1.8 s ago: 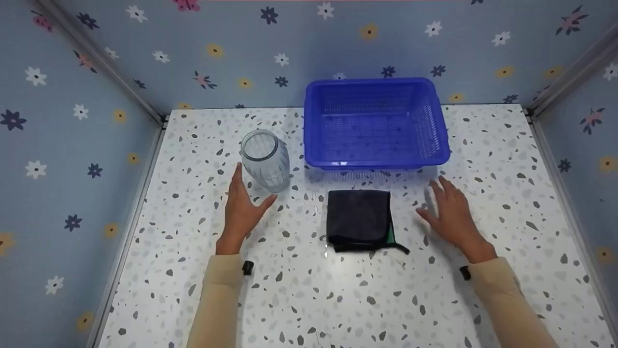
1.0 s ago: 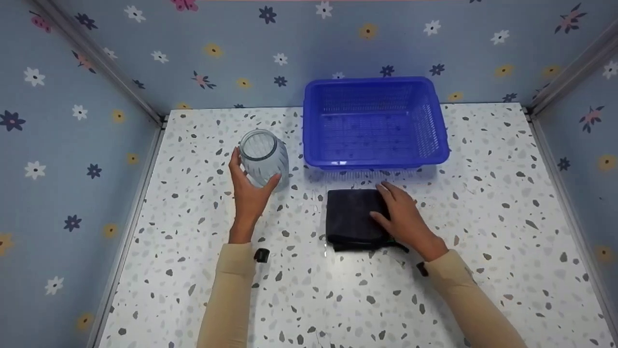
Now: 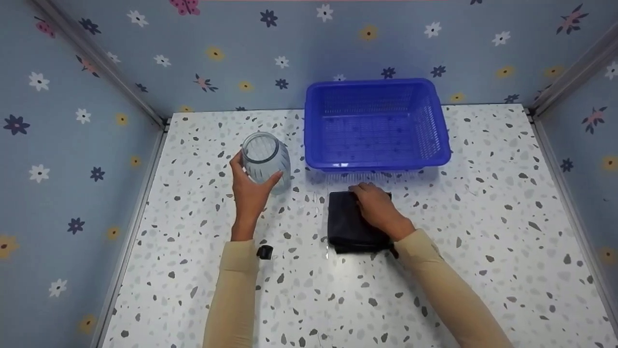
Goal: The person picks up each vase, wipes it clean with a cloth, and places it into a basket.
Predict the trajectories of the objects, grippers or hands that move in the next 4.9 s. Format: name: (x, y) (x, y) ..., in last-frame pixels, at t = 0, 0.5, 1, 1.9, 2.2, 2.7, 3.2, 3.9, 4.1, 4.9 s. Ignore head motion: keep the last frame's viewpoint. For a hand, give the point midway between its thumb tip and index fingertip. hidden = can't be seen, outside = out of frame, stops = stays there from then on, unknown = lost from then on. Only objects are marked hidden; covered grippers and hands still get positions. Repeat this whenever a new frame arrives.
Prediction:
clear ribbed glass vase: (267, 163) (272, 168) (279, 176) (294, 187) (301, 190) (312, 195) (316, 197) (321, 197) (322, 198) (329, 198)
dark gray cloth: (357, 222) (357, 223) (355, 223) (351, 207) (346, 202) (345, 203) (345, 203) (348, 202) (349, 203) (357, 202)
left hand: (256, 156) (262, 164) (269, 172) (284, 185) (291, 188) (302, 195) (307, 195) (312, 195) (312, 193) (321, 193)
right hand: (346, 189) (351, 192) (352, 192) (348, 186) (341, 185) (332, 187) (339, 184) (340, 187) (342, 187) (349, 186)

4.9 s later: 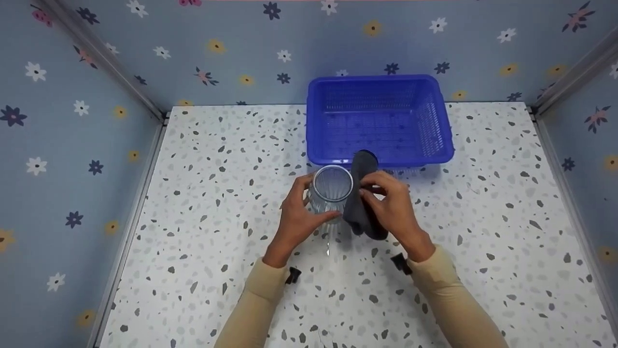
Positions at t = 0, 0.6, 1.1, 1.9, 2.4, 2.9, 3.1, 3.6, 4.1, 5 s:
dark gray cloth: (359, 199) (360, 200) (361, 204) (358, 218) (359, 218) (363, 202) (366, 198) (365, 198) (366, 199) (365, 216)
right hand: (352, 183) (352, 183) (355, 189) (349, 201) (350, 201) (358, 187) (359, 183) (358, 183) (359, 184) (357, 198)

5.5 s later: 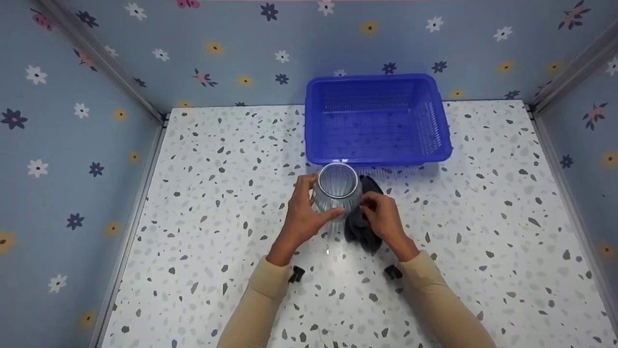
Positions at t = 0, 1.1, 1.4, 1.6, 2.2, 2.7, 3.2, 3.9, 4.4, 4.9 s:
dark gray cloth: (362, 217) (363, 198) (363, 198) (363, 198) (365, 202) (364, 214) (362, 217) (363, 199) stops
right hand: (353, 200) (355, 182) (355, 181) (356, 182) (359, 185) (357, 195) (354, 199) (357, 181) (355, 181) (359, 186)

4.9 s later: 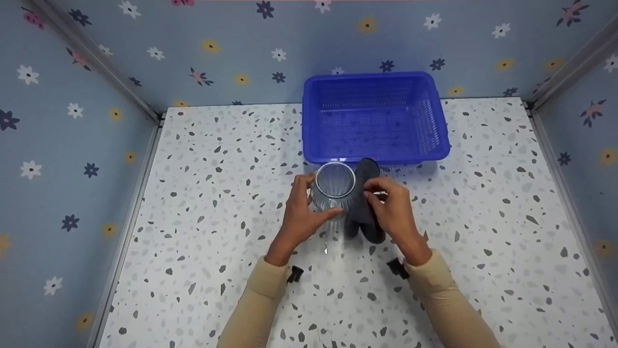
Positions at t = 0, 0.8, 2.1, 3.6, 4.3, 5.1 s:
dark gray cloth: (362, 203) (359, 218) (360, 201) (360, 218) (361, 199) (363, 204)
right hand: (357, 186) (351, 199) (353, 181) (352, 197) (354, 179) (357, 185)

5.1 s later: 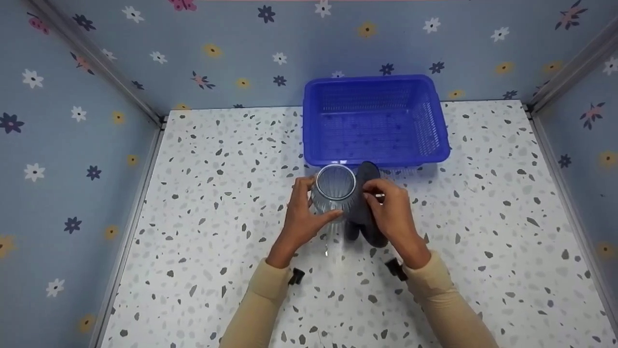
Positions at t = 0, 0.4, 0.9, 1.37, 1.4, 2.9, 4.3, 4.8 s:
dark gray cloth: (363, 206) (361, 220) (361, 219) (363, 204) (363, 204) (364, 202) (363, 218) (364, 209)
right hand: (357, 187) (353, 200) (353, 199) (357, 185) (357, 184) (355, 185) (354, 201) (358, 192)

